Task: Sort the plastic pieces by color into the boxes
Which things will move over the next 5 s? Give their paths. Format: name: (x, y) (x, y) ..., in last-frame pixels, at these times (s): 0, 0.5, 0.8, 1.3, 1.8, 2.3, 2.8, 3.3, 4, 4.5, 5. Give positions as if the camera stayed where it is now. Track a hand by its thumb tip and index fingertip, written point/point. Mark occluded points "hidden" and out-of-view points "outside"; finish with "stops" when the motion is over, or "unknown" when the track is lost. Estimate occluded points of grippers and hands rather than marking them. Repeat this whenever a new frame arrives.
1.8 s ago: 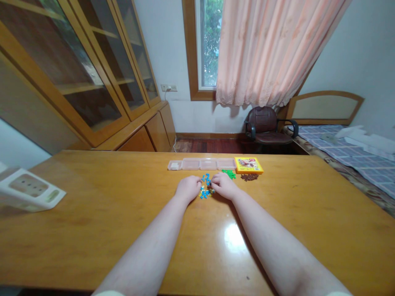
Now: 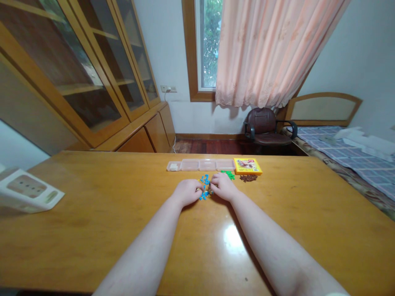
left hand: (200, 191)/(205, 192) (199, 191)/(204, 192) (198, 191)/(203, 192) (199, 194)/(203, 197) (198, 190)/(204, 187) (199, 189)/(204, 188) (196, 187)/(200, 188) (202, 195)/(210, 195) (203, 196)/(211, 198) (201, 192)/(207, 192) (199, 193)/(201, 197)

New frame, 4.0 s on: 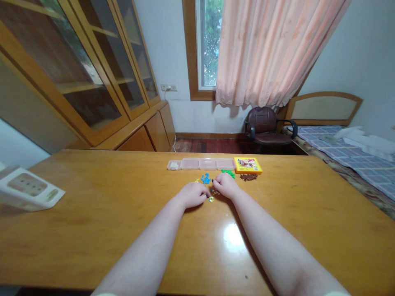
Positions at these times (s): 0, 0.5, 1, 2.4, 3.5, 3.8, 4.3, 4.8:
left hand: (204, 195)/(211, 197) (202, 191)/(207, 191) (200, 193)/(201, 196) (198, 190)/(204, 191) (198, 191)/(205, 191) (199, 191)/(206, 191) (199, 189)/(204, 188) (196, 186)/(200, 186)
right hand: (214, 181)/(217, 190) (213, 180)/(216, 189) (212, 184)/(214, 193) stops

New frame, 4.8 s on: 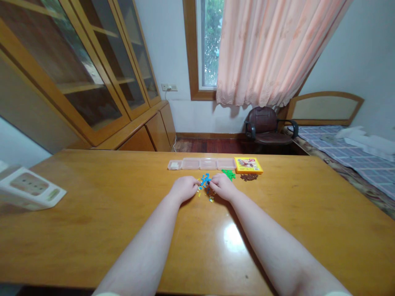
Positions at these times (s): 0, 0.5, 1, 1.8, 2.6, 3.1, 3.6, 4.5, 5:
left hand: (196, 186)/(200, 185) (197, 188)/(200, 189) (194, 184)/(198, 182) (198, 181)/(198, 180) (201, 183)/(203, 182) (198, 188)/(204, 184) (199, 192)/(203, 193) (202, 201)/(209, 203) (201, 202)/(204, 207)
right hand: (209, 184)/(213, 192) (209, 183)/(213, 191) (205, 192)/(201, 191) (210, 179)/(214, 187) (209, 179)/(214, 188) (209, 179)/(214, 188) (212, 186)/(213, 194) stops

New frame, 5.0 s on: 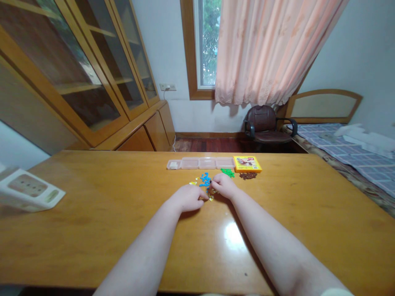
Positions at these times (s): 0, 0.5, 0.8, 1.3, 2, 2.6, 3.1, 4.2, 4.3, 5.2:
left hand: (200, 202)/(204, 206) (201, 209)/(212, 200) (204, 215)/(209, 201) (206, 219)/(207, 203) (208, 211)/(206, 197) (198, 182)/(200, 180) (198, 184)/(197, 188) (200, 185)/(204, 183) stops
right hand: (212, 183)/(213, 191) (212, 181)/(214, 190) (212, 182)/(214, 190) (212, 182)/(215, 190) (212, 177)/(211, 182) (206, 195)/(209, 186) (211, 177)/(213, 181) (213, 177)/(216, 184) (212, 178)/(216, 185) (209, 183)/(210, 186)

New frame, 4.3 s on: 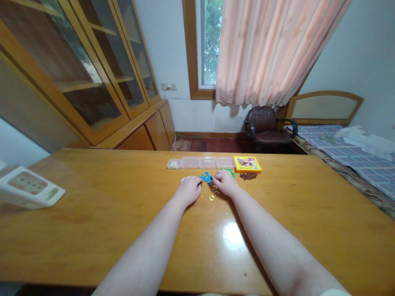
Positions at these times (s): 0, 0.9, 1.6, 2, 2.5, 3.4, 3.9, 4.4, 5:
left hand: (199, 185)/(203, 183) (199, 187)/(206, 182) (200, 182)/(202, 176) (206, 190)/(210, 181) (205, 187)/(203, 175) (206, 185)/(205, 173) (205, 183)/(204, 172) (201, 181)/(204, 180) (200, 181)/(204, 176)
right hand: (212, 178)/(216, 185) (209, 183)/(210, 186) (216, 172)/(215, 177) (213, 176)/(213, 180) (211, 179)/(209, 177) (213, 177)/(210, 178) (209, 182)/(209, 186) (212, 177)/(215, 185) (214, 177)/(215, 183)

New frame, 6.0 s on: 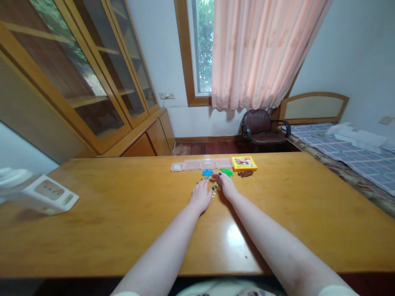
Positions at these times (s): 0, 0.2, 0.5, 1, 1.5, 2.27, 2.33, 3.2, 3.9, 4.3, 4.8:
yellow and white plastic pieces: (214, 190) (219, 190) (224, 191) (216, 199) (207, 208) hidden hidden (193, 184) (190, 181) stops
left hand: (212, 189)/(209, 180) (222, 192)/(221, 181) (225, 198)/(229, 195) (232, 199)/(229, 184) (211, 210)/(213, 195) (198, 192)/(202, 182) (196, 189)/(200, 180) (194, 187)/(195, 176) (185, 178)/(187, 166) (181, 173)/(183, 164) (184, 194)/(182, 185)
right hand: (220, 173)/(214, 175) (233, 170)/(228, 172) (226, 172)/(222, 175) (230, 170)/(225, 172) (228, 171)/(223, 173) (226, 172)/(222, 176) (225, 172)/(222, 176) (192, 195)/(193, 181) (193, 183)/(192, 171) (193, 181)/(193, 179) (195, 178)/(194, 177)

